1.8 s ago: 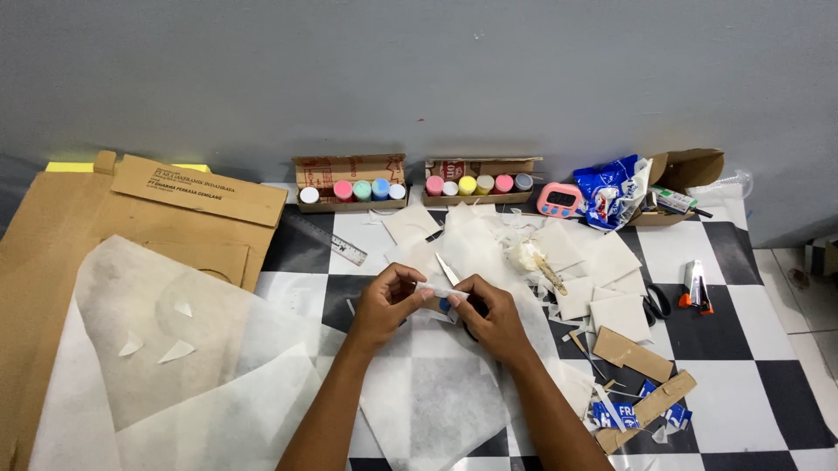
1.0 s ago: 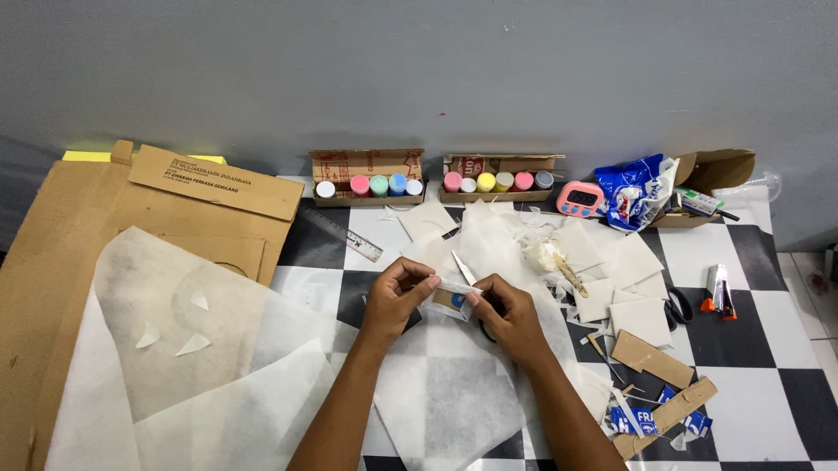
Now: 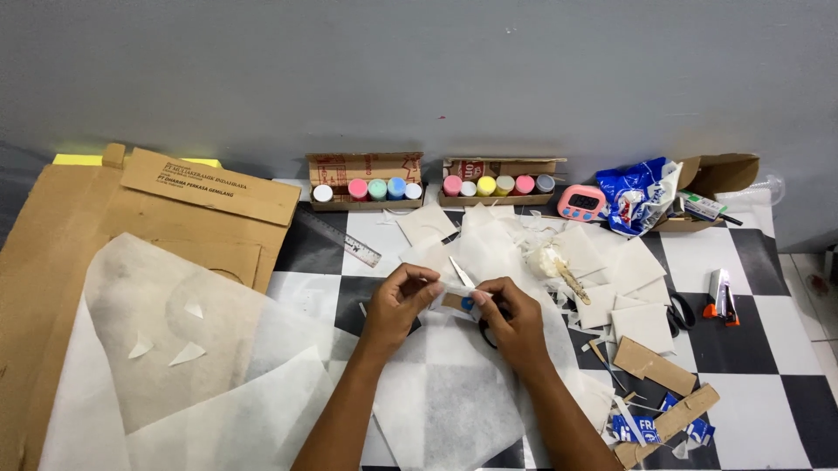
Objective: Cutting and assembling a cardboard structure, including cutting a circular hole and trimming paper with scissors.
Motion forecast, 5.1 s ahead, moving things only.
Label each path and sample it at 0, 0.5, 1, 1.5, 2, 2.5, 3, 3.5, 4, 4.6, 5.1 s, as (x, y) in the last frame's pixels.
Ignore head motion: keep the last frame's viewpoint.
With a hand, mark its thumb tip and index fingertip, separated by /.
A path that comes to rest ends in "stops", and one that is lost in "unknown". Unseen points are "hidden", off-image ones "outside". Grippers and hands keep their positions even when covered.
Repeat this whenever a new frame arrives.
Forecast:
cardboard panel with circular hole: (194, 268) (194, 268) (185, 267) (221, 236) (416, 212) (408, 219) (406, 219) (391, 223) (376, 213) (394, 216) (418, 217)
small white paper piece with brown and blue card: (458, 302) (467, 292) (475, 282) stops
left hand: (442, 287)/(436, 277) (423, 272)/(423, 269) (418, 282)/(425, 271) (427, 282)/(429, 274) (423, 284)/(407, 254) (395, 275)/(378, 246) (390, 265)/(376, 236) (397, 273)/(377, 241) (381, 264)/(368, 241) (395, 270)/(378, 239) (260, 278)/(336, 227)
right hand: (476, 295)/(475, 295) (435, 308)/(442, 290) (238, 295)/(226, 256) (269, 235)/(276, 236) (544, 225)/(547, 218) (526, 268)/(537, 247) (530, 269)/(533, 245) (522, 271)/(521, 252) (537, 267)/(520, 271) (510, 276)/(521, 254) (538, 265)/(534, 242)

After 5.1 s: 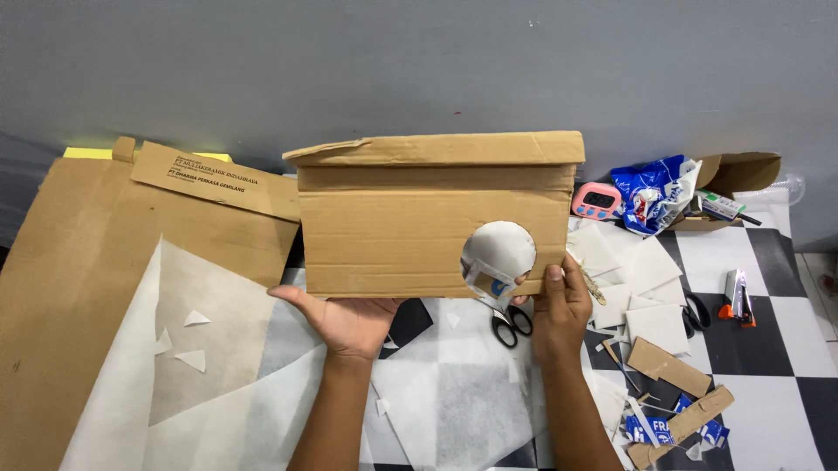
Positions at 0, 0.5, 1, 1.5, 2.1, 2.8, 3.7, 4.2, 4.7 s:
cardboard panel with circular hole: (436, 217) (471, 206) (474, 247) (486, 231) (501, 209) (510, 207) (512, 212) (486, 215) (393, 188)
left hand: (276, 279)/(350, 227) (374, 271)/(375, 237) (375, 264)/(372, 247) (389, 265)/(397, 247) (413, 269)/(418, 245) (437, 306)/(436, 255) (411, 311)/(427, 274) (440, 300)/(433, 266) (390, 276)/(368, 234)
right hand: (556, 266)/(551, 242) (511, 293)/(529, 243) (502, 301)/(501, 275) (544, 273)/(552, 262) (515, 276)/(529, 259) (523, 274)/(536, 254) (528, 272)/(545, 254) (508, 278)/(522, 250) (561, 263)/(547, 269)

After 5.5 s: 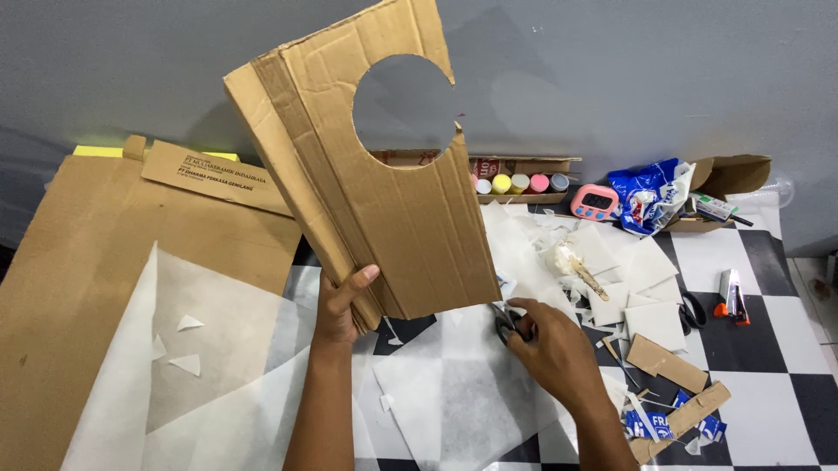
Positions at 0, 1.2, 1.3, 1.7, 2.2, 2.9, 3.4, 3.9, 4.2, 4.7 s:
cardboard panel with circular hole: (377, 177) (474, 222) (491, 237) (510, 202) (470, 187) (437, 205) (376, 185) (397, 191) stops
black-handled scissors with silver blades: (504, 317) (609, 289) (601, 276) (603, 270) (541, 278) (495, 287) (433, 304) (432, 293) stops
left hand: (375, 270)/(365, 236) (408, 295)/(409, 269) (417, 301)/(421, 269) (349, 313)/(397, 255) (396, 291)/(394, 242) (399, 297)/(399, 250) (377, 266)/(353, 228) (386, 268)/(358, 225) stops
right hand: (517, 340)/(510, 305) (540, 318)/(564, 287) (538, 300)/(565, 278) (545, 268)/(577, 258) (495, 289)/(519, 276) (451, 285)/(479, 279) (418, 343)/(422, 297) (416, 331)/(420, 302) stops

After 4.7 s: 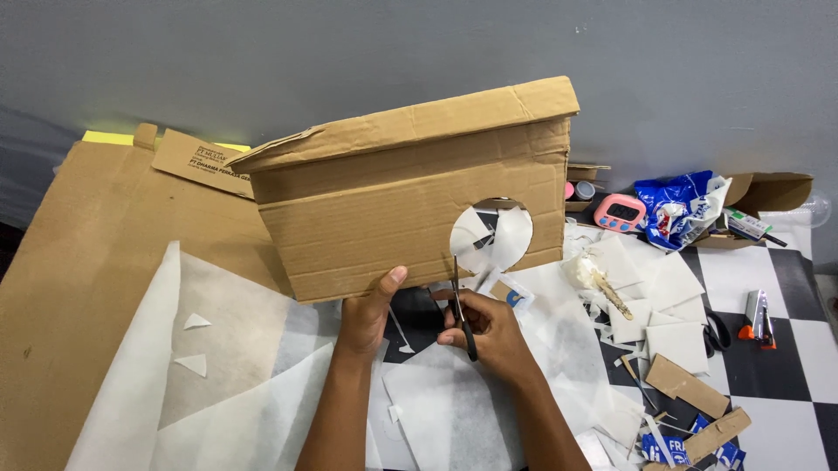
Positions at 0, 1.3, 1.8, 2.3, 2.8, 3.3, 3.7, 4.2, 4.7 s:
cardboard panel with circular hole: (416, 194) (417, 190) (419, 194) (430, 196) (443, 201) (454, 208) (461, 215) (468, 216) (473, 222)
black-handled scissors with silver blades: (460, 306) (461, 297) (462, 296) (465, 292) (472, 292) (480, 291) (484, 290) (489, 289) (494, 289)
left hand: (405, 270)/(372, 224) (409, 269)/(380, 223) (409, 274)/(383, 232) (416, 277)/(393, 235) (423, 277)/(402, 230) (432, 285)/(417, 245) (439, 290)/(430, 249) (441, 292)/(430, 249) (446, 295)/(440, 257)
right hand: (431, 336)/(438, 309) (437, 331)/(442, 303) (437, 323)/(444, 300) (438, 322)/(448, 299) (437, 318)/(449, 300) (446, 315)/(461, 306) (450, 311)/(464, 305) (445, 307)/(462, 303) (453, 312)/(468, 310)

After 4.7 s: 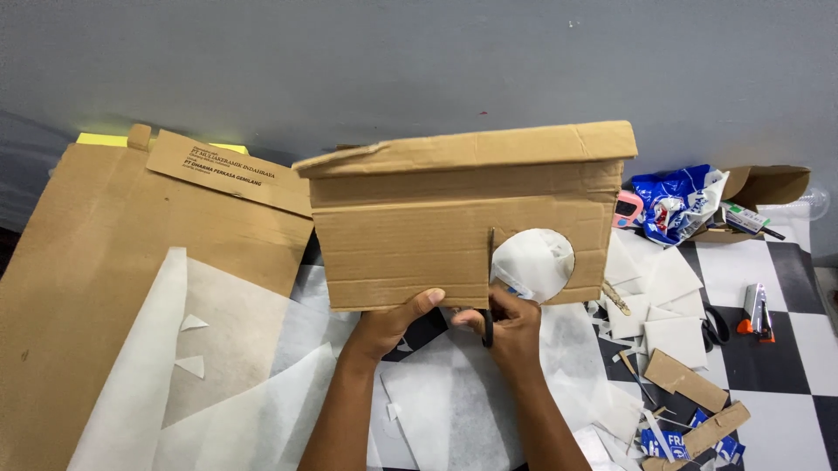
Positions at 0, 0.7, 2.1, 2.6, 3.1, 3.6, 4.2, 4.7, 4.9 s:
cardboard panel with circular hole: (467, 220) (479, 228) (480, 234) (487, 238) (487, 238) (484, 240) (489, 236) (436, 193) (446, 197)
black-handled scissors with silver blades: (490, 287) (496, 288) (501, 280) (506, 282) (505, 278) (503, 278) (502, 277) (490, 322) (514, 339)
left hand: (442, 294)/(435, 255) (440, 295)/(438, 263) (448, 303)/(441, 264) (448, 306)/(444, 262) (448, 306)/(443, 265) (444, 303)/(442, 261) (444, 297)/(438, 255) (415, 275)/(418, 258) (423, 278)/(431, 264)
right hand: (449, 311)/(464, 308) (448, 312)/(475, 313) (462, 300)/(482, 308) (459, 303)/(476, 306) (468, 295)/(485, 311) (466, 304)/(480, 309) (461, 300)/(480, 310) (447, 367)/(480, 333) (484, 371)/(525, 358)

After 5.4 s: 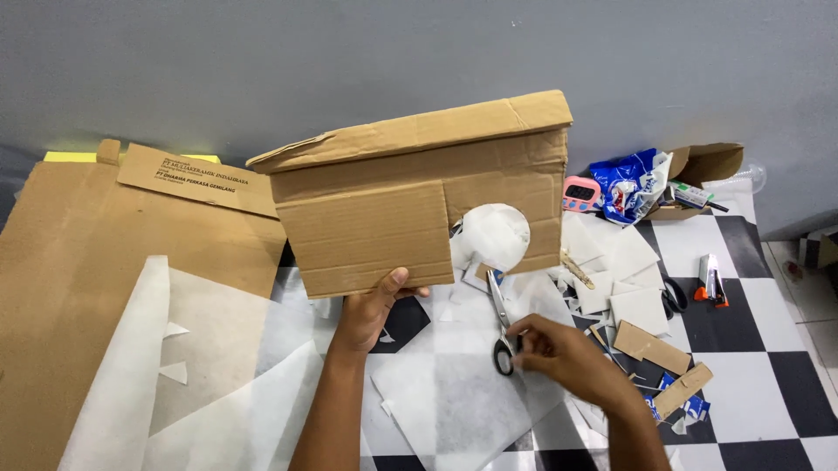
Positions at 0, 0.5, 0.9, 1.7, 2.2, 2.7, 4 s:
cardboard panel with circular hole: (423, 198) (411, 193) (380, 185) (390, 190) (397, 193) (451, 249) (488, 295)
black scissors with dark blades: (673, 297) (673, 297) (671, 303) (728, 303) (522, 261) (556, 235) (544, 307)
left hand: (404, 270)/(410, 258) (396, 275)/(413, 267) (382, 272)/(400, 271) (396, 271)/(399, 255) (418, 269)/(406, 248) (463, 292)/(452, 260) (449, 374)/(427, 329)
right hand: (513, 361)/(505, 346) (685, 302)/(666, 293) (673, 306)/(669, 291) (735, 325)/(741, 316) (512, 297)/(513, 281) (507, 271)/(526, 248) (537, 334)/(548, 315)

